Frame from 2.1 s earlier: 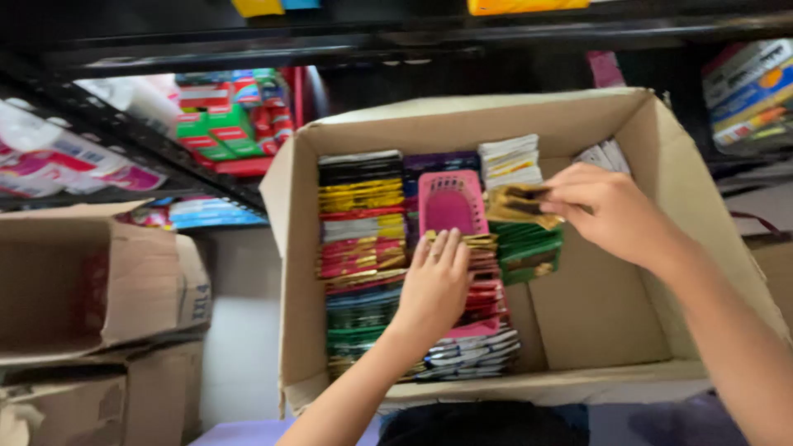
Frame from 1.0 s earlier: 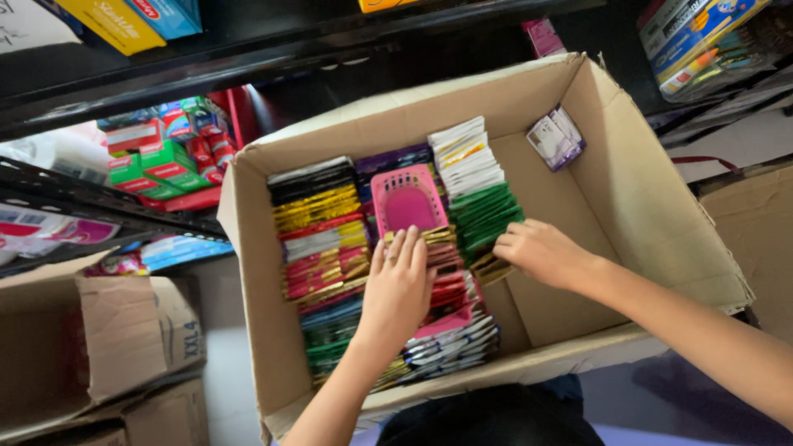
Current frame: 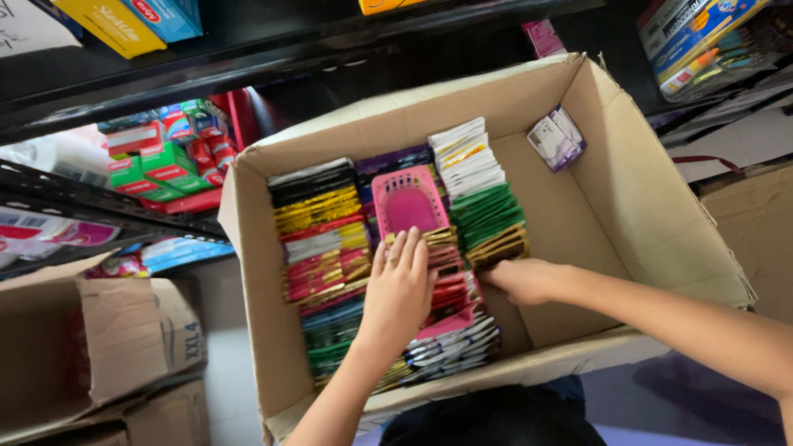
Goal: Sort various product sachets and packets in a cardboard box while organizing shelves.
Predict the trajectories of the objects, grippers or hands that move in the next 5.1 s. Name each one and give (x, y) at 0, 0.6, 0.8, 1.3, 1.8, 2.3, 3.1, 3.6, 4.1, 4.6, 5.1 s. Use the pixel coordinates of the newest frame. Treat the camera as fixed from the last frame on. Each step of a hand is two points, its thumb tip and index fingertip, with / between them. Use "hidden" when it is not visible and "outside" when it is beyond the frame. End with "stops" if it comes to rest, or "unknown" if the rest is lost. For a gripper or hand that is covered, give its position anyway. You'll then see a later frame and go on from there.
bunch of gold and black sachets: (498, 251) (498, 251) (499, 250) (498, 243) (497, 249) (479, 263) stops
bunch of gold and black sachets: (430, 238) (430, 238) (430, 238) (430, 238) (430, 238) (430, 238) (408, 234) (406, 236) stops
left hand: (433, 273)/(420, 240) (432, 273)/(419, 240) (433, 273)/(420, 240) (432, 274)/(419, 240) (430, 273)/(417, 240) (429, 277)/(416, 239) (428, 296)/(414, 254) (421, 295)/(413, 254) (423, 294)/(411, 255) (421, 293)/(414, 262) (420, 296)/(416, 270)
right hand: (510, 293)/(488, 285) (513, 293)/(507, 290) (511, 287)/(503, 281) (503, 278)/(494, 274) (514, 290)/(504, 284) (490, 252)/(488, 246) (428, 250)/(403, 221) (427, 244)/(417, 231) (424, 242)/(418, 228) (420, 248)/(401, 223) (411, 251)/(408, 237)

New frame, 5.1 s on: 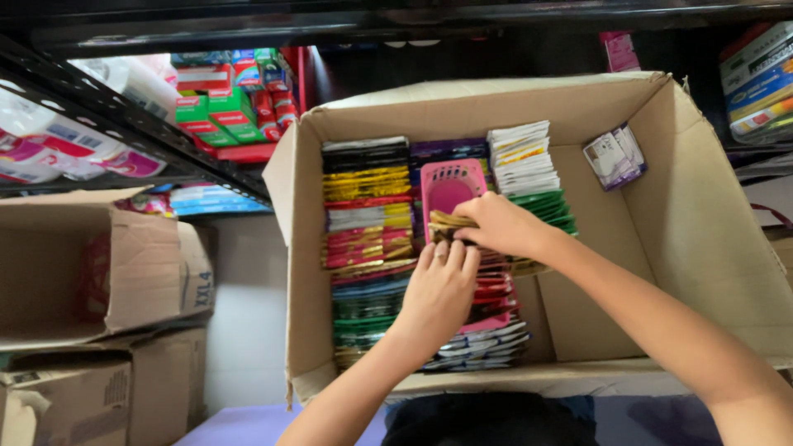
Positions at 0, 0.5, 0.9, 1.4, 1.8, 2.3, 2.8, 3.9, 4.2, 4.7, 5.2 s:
bunch of gold and black sachets: (454, 224) (460, 208) (550, 216) (535, 273) (535, 270) (540, 261) stops
bunch of rose-gold and black sachets: hidden hidden hidden hidden hidden hidden hidden hidden hidden (481, 248) (455, 240)
left hand: (466, 280)/(467, 253) (468, 277)/(466, 250) (471, 277)/(468, 246) (470, 277)/(468, 243) (471, 277)/(469, 243) (470, 275)/(468, 241) (471, 276)/(469, 242) (468, 275)/(466, 243) (469, 276)/(467, 243) (472, 291)/(463, 244) (474, 301)/(463, 253)
right hand: (459, 235)/(458, 221) (468, 205)/(465, 195) (573, 212)/(563, 201) (554, 276)/(550, 274) (544, 272)/(555, 268) (538, 306)/(521, 300) (545, 303)/(535, 297) (558, 308)/(540, 286) (556, 309)/(529, 283) (491, 238)/(483, 225) (474, 242)/(463, 235)

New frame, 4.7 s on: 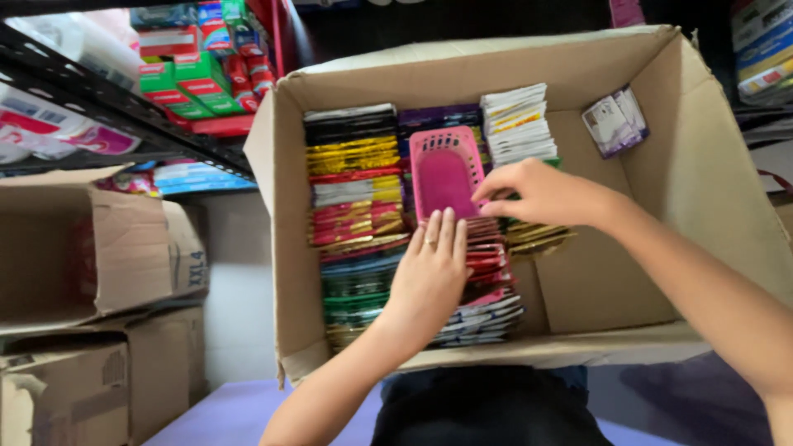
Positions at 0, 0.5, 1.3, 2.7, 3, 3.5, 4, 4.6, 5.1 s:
bunch of rose-gold and black sachets: (477, 224) (450, 216) (451, 206) (565, 207) (547, 269) (531, 256) (538, 250) stops
right hand: (488, 212)/(479, 199) (470, 218)/(459, 211) (466, 210)/(452, 201) (579, 214)/(563, 194) (571, 267)/(558, 258) (554, 253)/(568, 251) (549, 291)/(532, 283) (557, 294)/(533, 281) (528, 224)/(524, 219)

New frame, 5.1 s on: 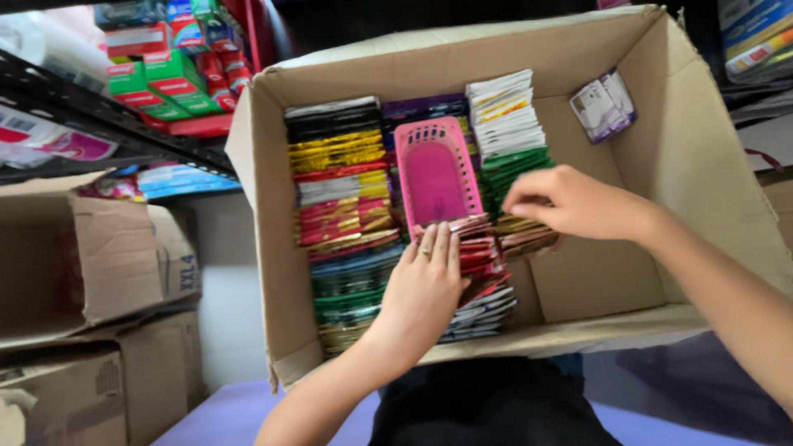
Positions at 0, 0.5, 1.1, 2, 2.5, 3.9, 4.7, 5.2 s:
bunch of rose-gold and black sachets: (461, 225) (450, 225) (440, 215) (436, 216) (438, 212) (439, 218) (437, 207) (550, 221)
right hand: (516, 218)/(512, 213) (466, 217)/(451, 207) (458, 201)/(446, 194) (460, 228)/(450, 213) (457, 202)/(448, 197) (460, 229)/(446, 216) (456, 204)/(453, 200) (591, 222)/(581, 211)

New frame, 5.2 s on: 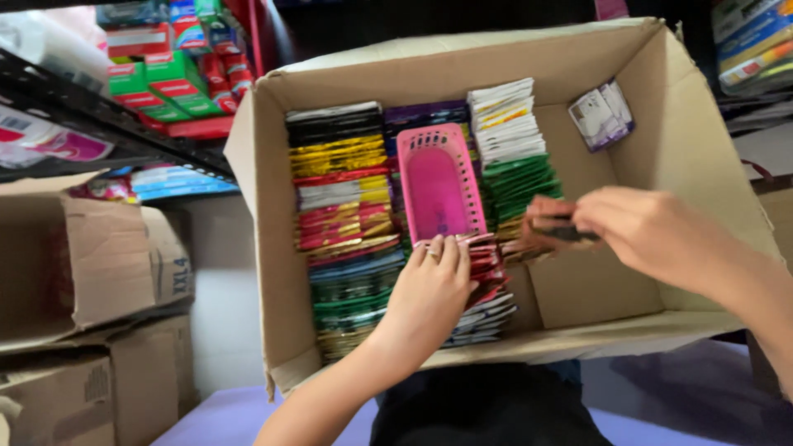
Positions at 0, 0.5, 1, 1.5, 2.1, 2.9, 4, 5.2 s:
bunch of rose-gold and black sachets: (555, 225) (525, 256) (537, 255) stops
bunch of rose-gold and black sachets: hidden hidden hidden hidden (468, 235) (439, 227) (446, 226) (445, 231)
left hand: (472, 286)/(459, 244) (471, 284)/(459, 241) (473, 284)/(461, 238) (471, 282)/(460, 238) (471, 286)/(459, 238) (472, 290)/(459, 244) (472, 294)/(461, 245) (469, 295)/(449, 257)
right hand: (596, 227)/(586, 216) (560, 274)/(554, 273) (548, 287)/(556, 281) (549, 289)/(522, 281) (513, 221)/(508, 214) (469, 226)/(459, 214) (468, 219)/(459, 212) (460, 234)/(448, 207)

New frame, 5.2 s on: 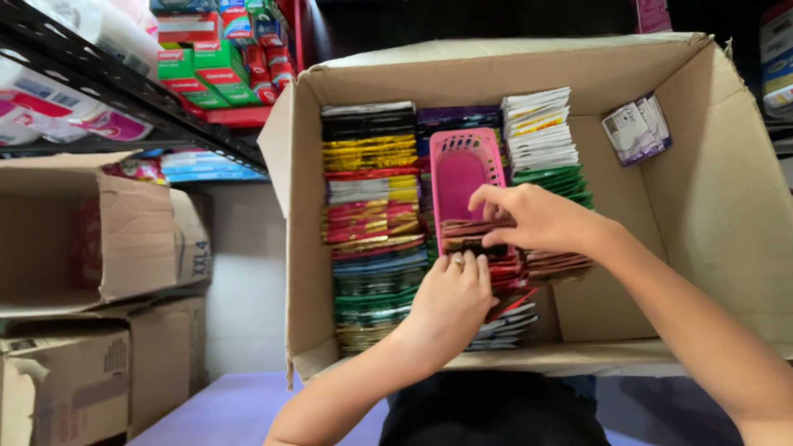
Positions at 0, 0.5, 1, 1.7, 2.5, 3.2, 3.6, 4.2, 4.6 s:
bunch of rose-gold and black sachets: (473, 235) (470, 237) (470, 235) (554, 220) (552, 272) (553, 283) (558, 280) (552, 270) (558, 267)
right hand: (488, 239)/(478, 212) (481, 232)/(476, 224) (487, 243)/(480, 229) (608, 218)/(594, 210) (590, 283)/(577, 275) (580, 280)/(579, 273) (562, 311)/(562, 312) (558, 310)/(541, 307) (573, 317)/(566, 321)

